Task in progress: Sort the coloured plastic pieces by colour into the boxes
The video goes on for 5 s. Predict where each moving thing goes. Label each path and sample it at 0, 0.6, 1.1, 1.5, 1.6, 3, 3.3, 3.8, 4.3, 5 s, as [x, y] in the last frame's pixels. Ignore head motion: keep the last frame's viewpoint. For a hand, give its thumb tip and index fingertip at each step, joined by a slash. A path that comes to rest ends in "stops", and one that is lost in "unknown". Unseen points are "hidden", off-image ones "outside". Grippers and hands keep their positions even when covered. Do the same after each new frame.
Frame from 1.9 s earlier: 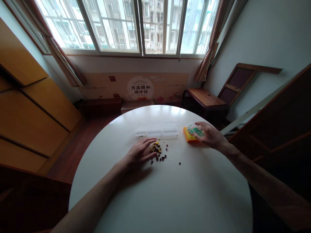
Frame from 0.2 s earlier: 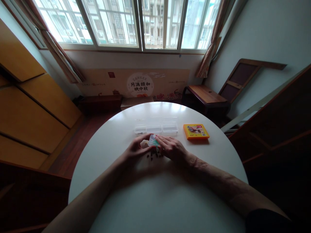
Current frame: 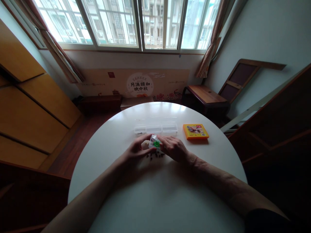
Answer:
small clear plastic box: [155, 142] [157, 138] [158, 136] [160, 137] [160, 137] [183, 124] [182, 126] [184, 126] [180, 128] [175, 127]
orange hinged plastic box: [195, 132] [195, 132] [195, 132] [195, 132] [195, 132] [195, 132] [196, 133] [201, 133] [204, 132] [209, 131]
small clear plastic box with dark label: [140, 129] [140, 129] [140, 129] [140, 129] [140, 129] [140, 129] [140, 129] [140, 129] [136, 128] [133, 128]
small clear plastic box: [154, 127] [154, 127] [154, 127] [154, 127] [154, 127] [154, 127] [154, 127] [154, 127] [149, 128] [145, 128]
small clear plastic box: [169, 127] [169, 127] [169, 127] [169, 127] [169, 127] [169, 127] [169, 127] [169, 127] [163, 128] [159, 128]
left hand: [155, 149]/[155, 136] [152, 145]/[148, 130] [153, 146]/[154, 131] [154, 147]/[157, 132] [153, 147]/[156, 132] [149, 142]/[149, 131] [149, 142]/[149, 131] [143, 137]/[142, 129] [139, 135]/[139, 131] [138, 135]/[137, 131]
right hand: [160, 145]/[154, 138] [167, 138]/[164, 133] [167, 140]/[166, 134] [168, 138]/[167, 134] [168, 138]/[167, 134] [187, 119]/[186, 119] [190, 120]/[187, 119] [188, 118]/[187, 119] [182, 118]/[182, 120] [176, 118]/[175, 118]

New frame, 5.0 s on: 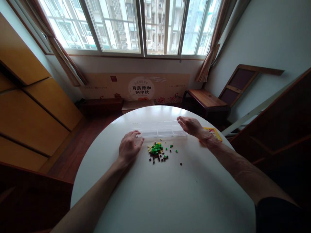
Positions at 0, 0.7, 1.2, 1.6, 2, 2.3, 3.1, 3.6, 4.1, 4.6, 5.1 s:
orange hinged plastic box: [211, 135] [205, 135] [205, 137] [169, 145] [158, 144] [157, 145] [156, 144] [159, 142] [165, 143] [166, 144] [166, 134]
left hand: [142, 138]/[141, 134] [145, 138]/[143, 134] [150, 142]/[150, 136] [156, 157]/[155, 138] [152, 152]/[150, 136] [152, 154]/[150, 137] [148, 153]/[146, 132] [145, 153]/[151, 137] [147, 155]/[156, 145] [146, 153]/[154, 146] [145, 141]/[146, 138]
right hand: [179, 122]/[178, 121] [202, 141]/[200, 124] [209, 146]/[203, 132] [175, 155]/[168, 139] [162, 155]/[158, 139] [161, 156]/[156, 141] [166, 144]/[157, 138] [170, 146]/[164, 138] [176, 146]/[170, 139] [178, 147]/[171, 141] [178, 136]/[179, 134]

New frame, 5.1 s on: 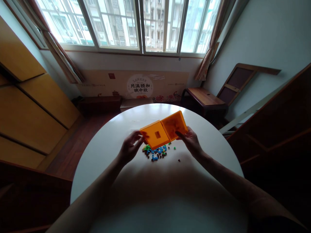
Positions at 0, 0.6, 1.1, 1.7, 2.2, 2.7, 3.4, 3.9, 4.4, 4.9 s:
orange hinged plastic box: [164, 131] [191, 126] [200, 128] [194, 128] stops
pile of small coloured plastic pieces: [155, 151] [155, 151] [155, 151] [155, 151] [155, 151] [161, 147] [159, 148] [149, 151] [128, 157] [111, 161]
left hand: [144, 138]/[145, 135] [150, 142]/[151, 138] [143, 135]/[142, 133] [133, 132]/[130, 129] [134, 132]/[130, 128] [158, 156]/[157, 138] [143, 147]/[143, 138] [121, 153]/[121, 142] [107, 148]/[107, 142] [104, 148]/[106, 142]
right hand: [176, 133]/[178, 131] [202, 125]/[200, 126] [205, 122]/[205, 124] [201, 124]/[201, 125] [202, 127]/[204, 125] [178, 167]/[178, 142] [158, 164]/[160, 137] [144, 164]/[147, 140] [123, 164]/[127, 145] [107, 168]/[110, 150]

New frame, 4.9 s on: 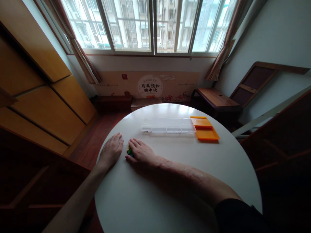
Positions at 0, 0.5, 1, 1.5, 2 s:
left hand: [122, 140]/[123, 136] [133, 158]/[133, 136] [135, 160]/[136, 139] [136, 160]/[137, 139] [170, 157]/[170, 139]
right hand: [125, 157]/[127, 143] [142, 166]/[144, 143] [136, 157]/[136, 142] [147, 163]/[146, 145] [189, 156]/[185, 139]

